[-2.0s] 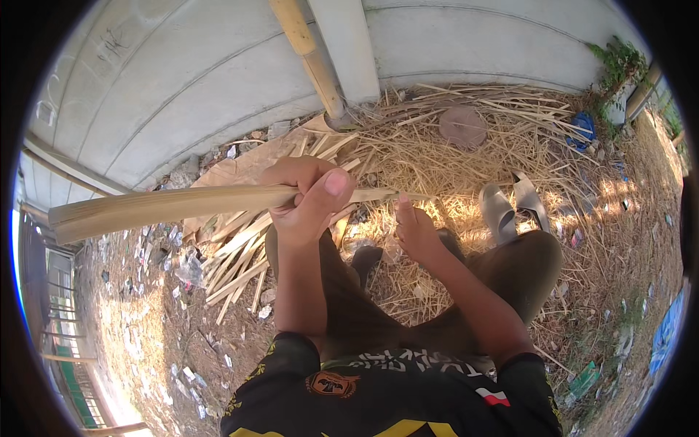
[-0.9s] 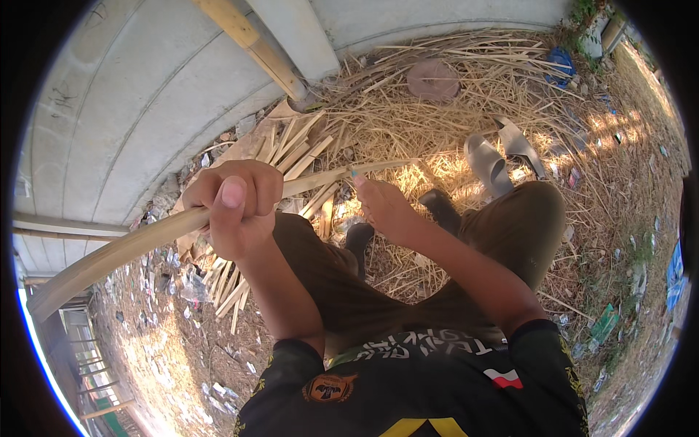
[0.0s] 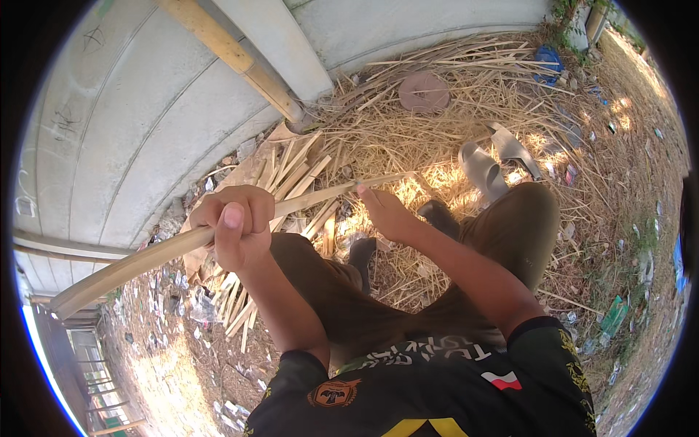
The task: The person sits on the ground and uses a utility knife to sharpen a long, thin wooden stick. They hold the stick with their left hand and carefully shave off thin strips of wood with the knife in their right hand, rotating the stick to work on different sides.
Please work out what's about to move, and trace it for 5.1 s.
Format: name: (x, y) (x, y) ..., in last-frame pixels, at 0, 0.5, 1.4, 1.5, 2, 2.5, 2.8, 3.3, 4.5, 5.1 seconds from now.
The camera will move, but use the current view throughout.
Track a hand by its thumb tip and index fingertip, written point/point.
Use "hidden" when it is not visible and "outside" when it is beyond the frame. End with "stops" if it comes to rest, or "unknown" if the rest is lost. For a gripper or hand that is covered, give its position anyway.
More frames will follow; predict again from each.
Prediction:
long flat bamboo stick: (287, 206) (293, 209) (274, 205) (275, 205) (278, 206) (285, 207) (299, 210) (314, 213) (282, 213) (274, 200)
blue utility knife: (357, 184) (360, 188) (357, 181) (363, 182) (375, 181) (379, 180) hidden hidden hidden (313, 198)
left hand: (233, 207)/(220, 235) (245, 219)/(228, 238) (215, 202)/(219, 231) (216, 205)/(219, 232) (221, 211)/(222, 235) (233, 216)/(228, 237) (259, 234)/(236, 249) (283, 264)/(253, 263) (228, 260)/(226, 263) (194, 190)/(221, 219)
right hand: (359, 187)/(362, 204) (360, 192)/(366, 217) (361, 182)/(367, 205) (365, 182)/(371, 205) (376, 180)/(382, 206) (381, 183)/(382, 200) (394, 181)/(396, 203) (402, 181)/(406, 203) (384, 164)/(381, 189) (314, 204)/(319, 225)

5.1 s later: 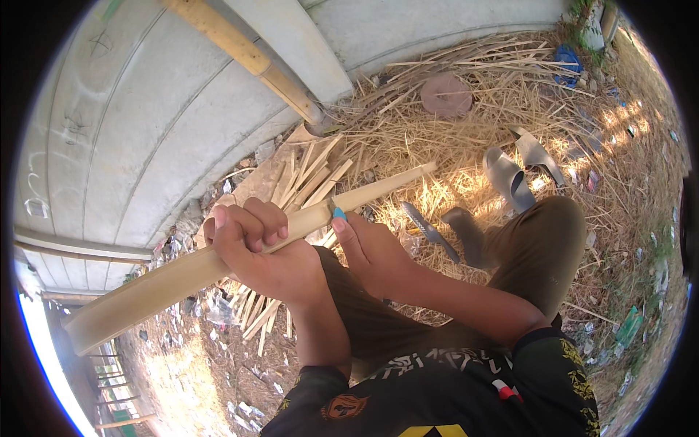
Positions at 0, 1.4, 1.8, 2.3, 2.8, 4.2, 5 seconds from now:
long flat bamboo stick: (300, 223) hidden (308, 216) (307, 214) (302, 216) (307, 376) (306, 375)
blue utility knife: (340, 214) (348, 201) (354, 198) (355, 196) (353, 196) (378, 268) (383, 237)
right hand: (341, 221)/(345, 241) (349, 208)/(355, 225) (357, 202)/(360, 224) (357, 200)/(360, 223) (355, 199)/(364, 219) (372, 278)/(378, 279) (385, 247)/(393, 236)

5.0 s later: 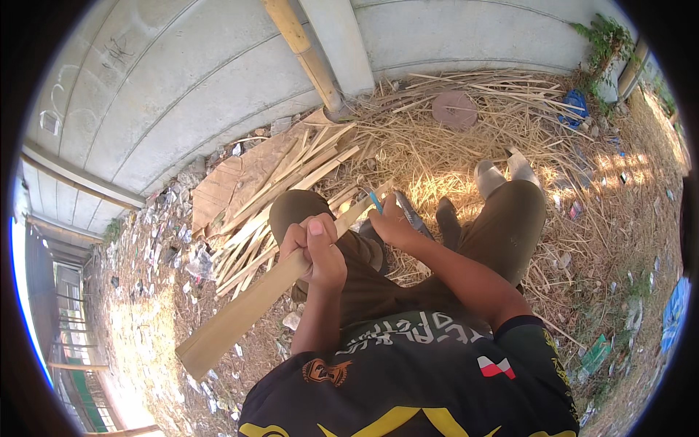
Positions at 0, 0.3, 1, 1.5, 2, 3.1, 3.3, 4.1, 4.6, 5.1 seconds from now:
long flat bamboo stick: (291, 269) (313, 221) (291, 225) (281, 232) (270, 124) (279, 176) (283, 180) (291, 198) (282, 197) (290, 201)
blue utility knife: (376, 202) (390, 183) (378, 193) (380, 177) (383, 177) (373, 191) stops
left hand: (312, 215)/(308, 248) (278, 205)/(281, 236) (247, 207)/(253, 235) (297, 195)/(296, 226) (296, 107)/(294, 143) (305, 146)/(302, 183) (308, 149)/(302, 186) (314, 162)/(323, 191) (299, 159)/(310, 192) (307, 163)/(321, 192)
right hand: (375, 210)/(384, 205) (384, 187)/(386, 170) (384, 200)/(375, 170) (389, 185)/(381, 176) (387, 178)/(384, 187) (382, 212)/(370, 189) (378, 210)/(372, 195) (375, 192)/(377, 209) (372, 193)/(379, 214) (373, 196)/(376, 215)

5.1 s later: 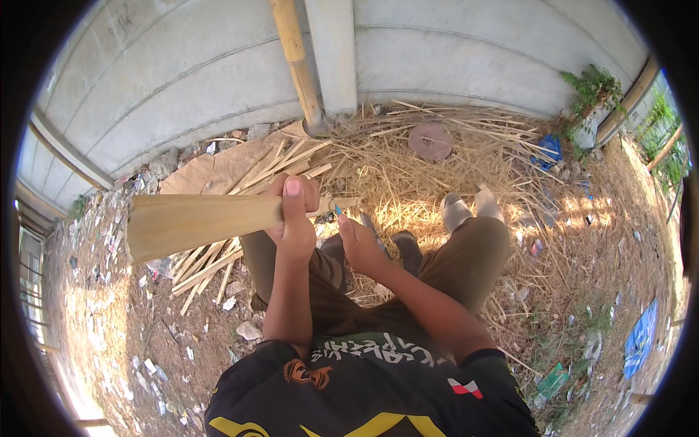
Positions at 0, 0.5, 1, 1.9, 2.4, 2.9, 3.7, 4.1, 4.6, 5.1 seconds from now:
long flat bamboo stick: (266, 212) (258, 211) (247, 211) (241, 213) (250, 218) (239, 215) (247, 220) (247, 230) (235, 226) (238, 221)
blue utility knife: (339, 211) (333, 215) (327, 213) (315, 211) (328, 210) (323, 211) (325, 213) (330, 212) (327, 216) (336, 211)
left hand: (289, 177)/(297, 207) (279, 175)/(285, 207) (259, 176)/(273, 206) (260, 177)/(270, 209) (267, 180)/(278, 212) (254, 181)/(265, 212) (263, 184)/(273, 215) (258, 193)/(271, 225) (249, 188)/(259, 220) (254, 183)/(264, 215)
right hand: (342, 217)/(341, 236) (338, 220)/(339, 239) (330, 220)/(331, 234) (324, 217)/(324, 234) (332, 218)/(332, 234) (328, 219)/(332, 236) (330, 219)/(335, 239) (334, 220)/(336, 239) (330, 223)/(333, 242) (339, 215)/(342, 235)

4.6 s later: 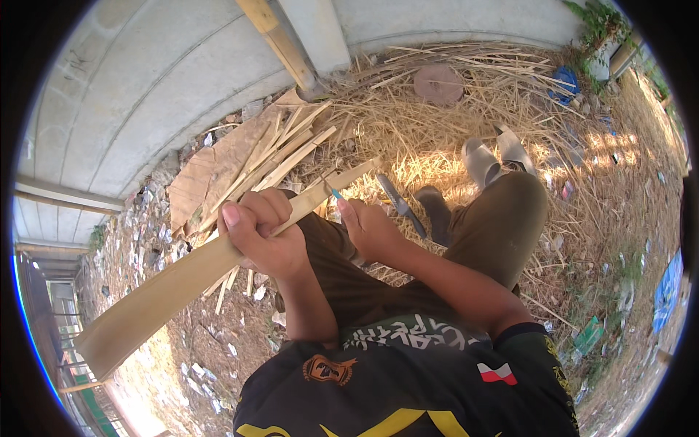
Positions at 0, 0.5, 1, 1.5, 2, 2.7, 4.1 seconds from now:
long flat bamboo stick: (224, 252) (226, 245) (232, 246) (241, 249) (257, 257) (246, 259) (266, 270)
blue utility knife: (336, 194) (347, 184) (337, 184) (346, 180) (350, 179) (339, 193) (341, 203)
left hand: (226, 206)/(251, 234) (231, 197)/(255, 227) (233, 200)/(259, 230) (249, 199)/(271, 226) (305, 211)/(275, 244) (304, 227)/(264, 248) (323, 246)/(278, 259)
right hand: (341, 203)/(350, 220) (351, 189)/(359, 208) (345, 192)/(354, 209) (350, 186)/(358, 208) (351, 183)/(352, 203) (345, 197)/(351, 215) (347, 203)/(358, 230)

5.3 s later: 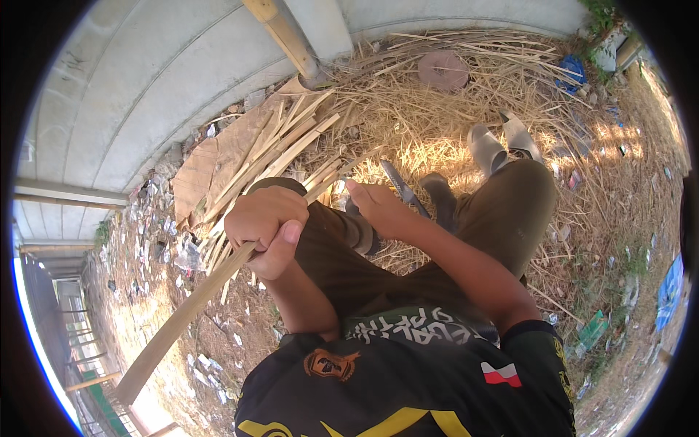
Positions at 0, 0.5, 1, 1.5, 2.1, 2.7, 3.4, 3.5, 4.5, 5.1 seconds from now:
long flat bamboo stick: (245, 252) (250, 257) (255, 261) (255, 249) (248, 239) (252, 235) (245, 225) (238, 228) (249, 224) (249, 228)
blue utility knife: (344, 179) (346, 175) (340, 189) (351, 173) (358, 167) (343, 171) (342, 170) (339, 175) (351, 165) (350, 167)
right hand: (350, 182)/(360, 206) (351, 178)/(356, 200) (344, 193)/(349, 212) (353, 177)/(358, 203) (360, 172)/(362, 191) (352, 177)/(347, 182) (351, 175)/(354, 194) (346, 180)/(348, 198) (354, 169)/(359, 197) (350, 173)/(354, 195)

